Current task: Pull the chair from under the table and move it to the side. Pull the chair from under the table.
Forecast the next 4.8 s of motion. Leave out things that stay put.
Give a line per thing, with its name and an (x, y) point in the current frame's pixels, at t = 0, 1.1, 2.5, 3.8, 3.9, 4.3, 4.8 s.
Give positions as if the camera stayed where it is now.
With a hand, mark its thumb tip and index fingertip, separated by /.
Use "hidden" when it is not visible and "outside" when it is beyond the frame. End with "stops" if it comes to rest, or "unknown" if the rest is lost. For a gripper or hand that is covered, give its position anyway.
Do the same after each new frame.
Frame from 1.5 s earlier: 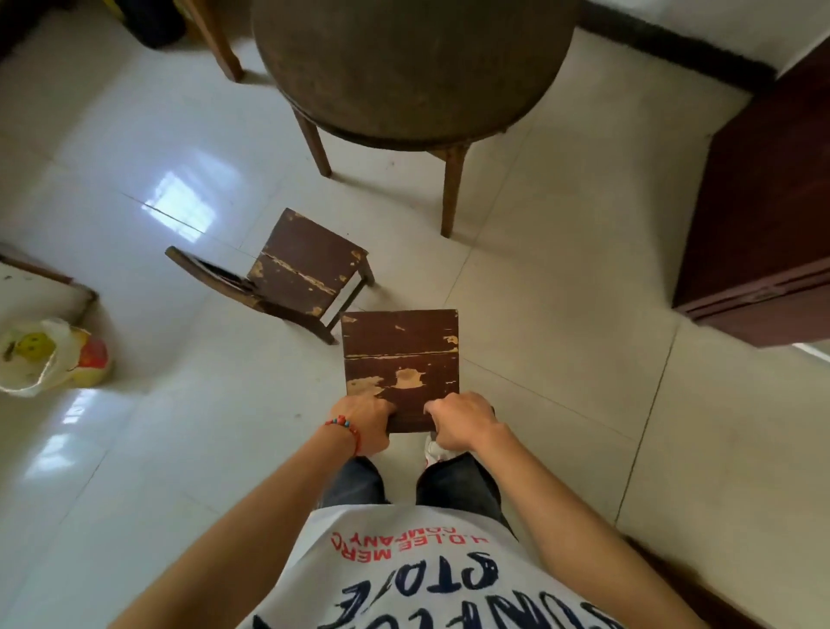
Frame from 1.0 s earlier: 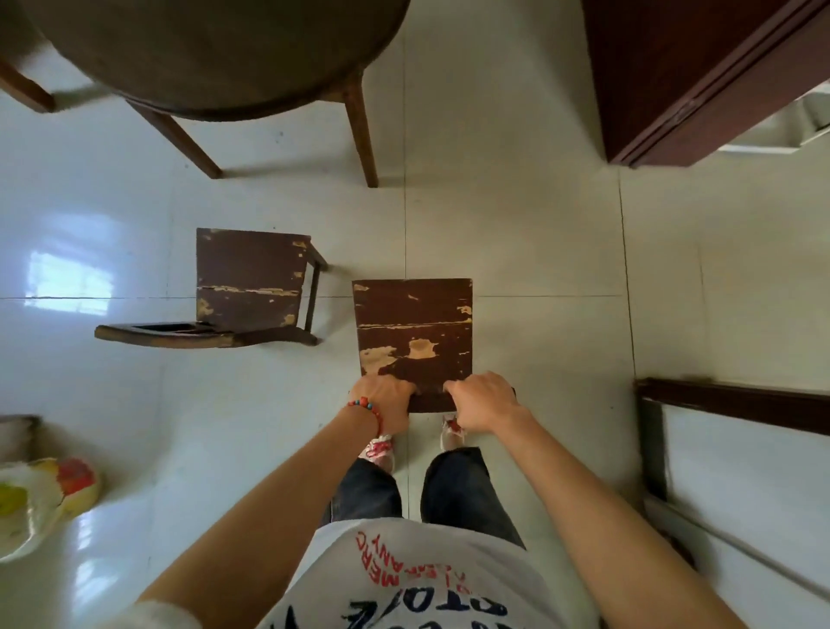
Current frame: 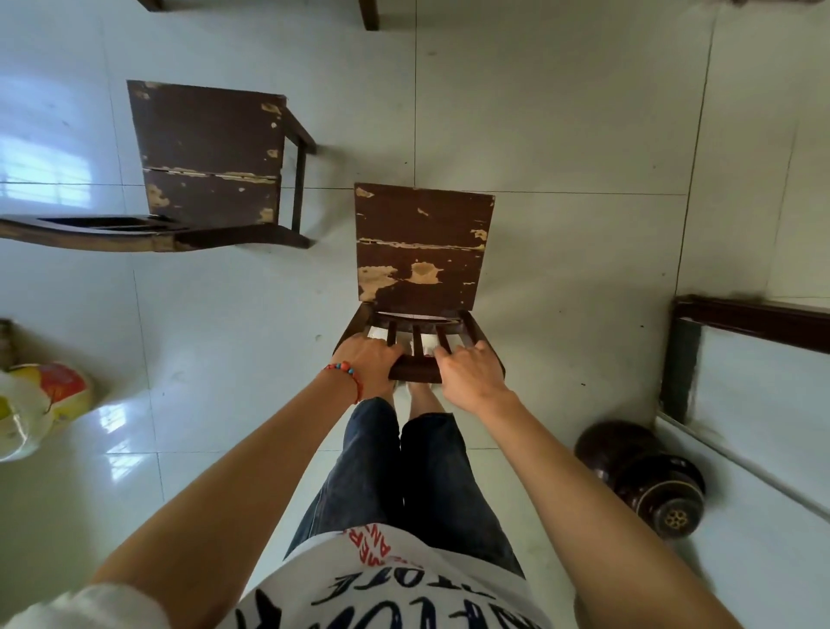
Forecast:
small dark wooden chair with chipped seat seam: (207, 178) (207, 178) (207, 178) (178, 165) (188, 168) (202, 172) (188, 183)
left hand: (403, 371)/(402, 353) (273, 266)/(303, 267) outside (22, 208)/(44, 198) (61, 232)/(75, 218) (99, 244)/(108, 233) (92, 250)/(106, 239)
right hand: (446, 369)/(437, 350) (430, 247)/(405, 253) outside (75, 234)/(95, 209) (95, 247)/(115, 220) (126, 259)/(139, 231) (133, 260)/(136, 237)

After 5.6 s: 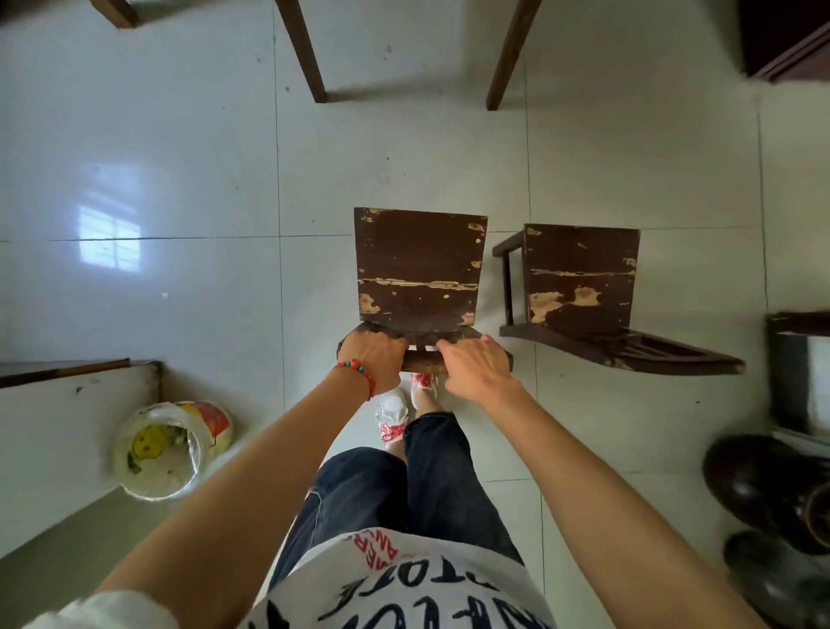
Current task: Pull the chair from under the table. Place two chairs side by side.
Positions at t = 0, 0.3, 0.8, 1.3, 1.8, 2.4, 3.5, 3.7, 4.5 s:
small dark wooden chair with chipped seat seam: (419, 283) (415, 317) (414, 347) (412, 356) (412, 359) (404, 363) stops
left hand: (399, 357)/(404, 345) (401, 393)/(404, 376) (401, 432)/(400, 416) (399, 458)/(397, 436) (408, 433)/(395, 417) (90, 349)/(154, 295) unknown
right hand: (449, 369)/(439, 346) (445, 404)/(436, 380) (440, 442)/(433, 416) (438, 465)/(430, 440) (413, 450)/(422, 416) (530, 298)/(484, 253) outside outside outside

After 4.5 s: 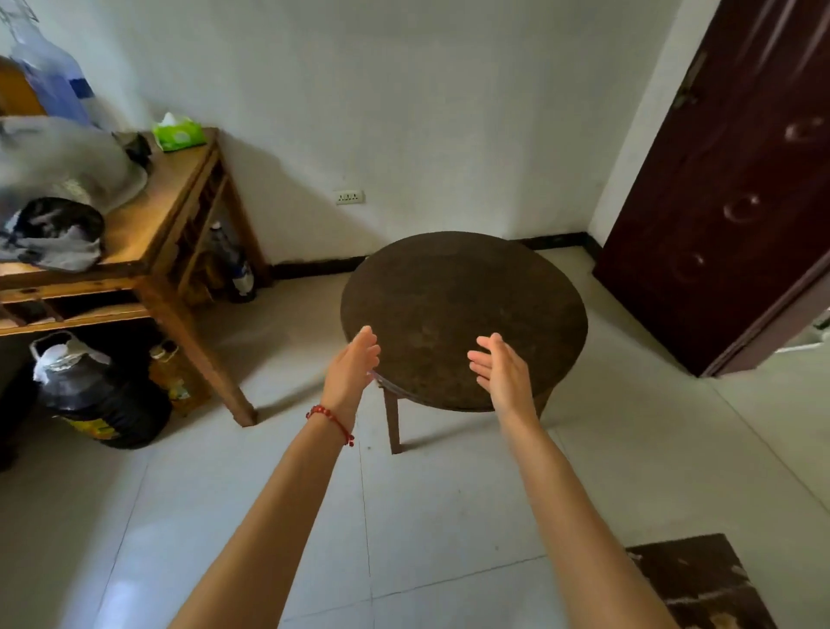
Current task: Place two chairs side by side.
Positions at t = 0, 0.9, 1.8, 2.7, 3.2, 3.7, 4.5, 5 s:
left hand: (371, 326)/(386, 336) (645, 260)/(643, 280) outside outside outside outside outside outside
right hand: (491, 335)/(473, 337) (723, 322)/(705, 326) outside outside outside outside outside outside

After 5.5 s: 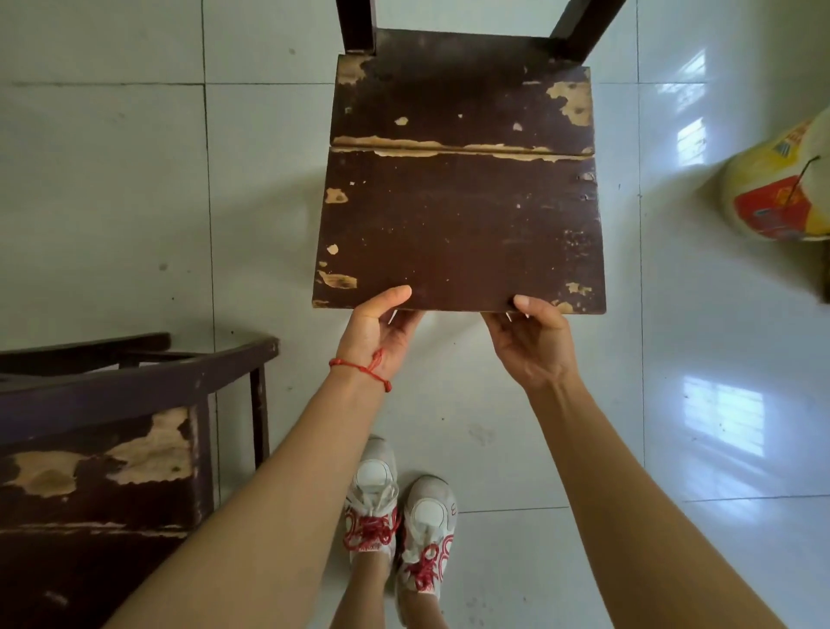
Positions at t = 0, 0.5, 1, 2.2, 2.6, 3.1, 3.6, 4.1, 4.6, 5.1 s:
small dark wooden chair with large worn patches: (71, 486) (71, 486) (71, 486) (55, 490) (55, 483) outside (129, 161) (164, 145) (166, 147) (169, 156)
small dark wooden chair with chipped seat seam: (463, 152) (463, 151) (475, 165) stops
left hand: (411, 292)/(405, 277) (415, 279)/(407, 267) (358, 346)/(375, 351) (48, 579)/(88, 566) (75, 582)/(72, 555) (63, 483)/(7, 473) (170, 301)/(149, 278) (187, 281)/(168, 256) (192, 280)/(179, 257) (189, 282)/(179, 264)
right hand: (504, 299)/(522, 298) (502, 287)/(517, 278) (441, 357)/(433, 349) outside/(156, 585) (100, 621)/(148, 570) (98, 500)/(128, 465) (224, 305)/(223, 286) (235, 290)/(233, 269) (239, 286)/(239, 267) (240, 289)/(247, 269)

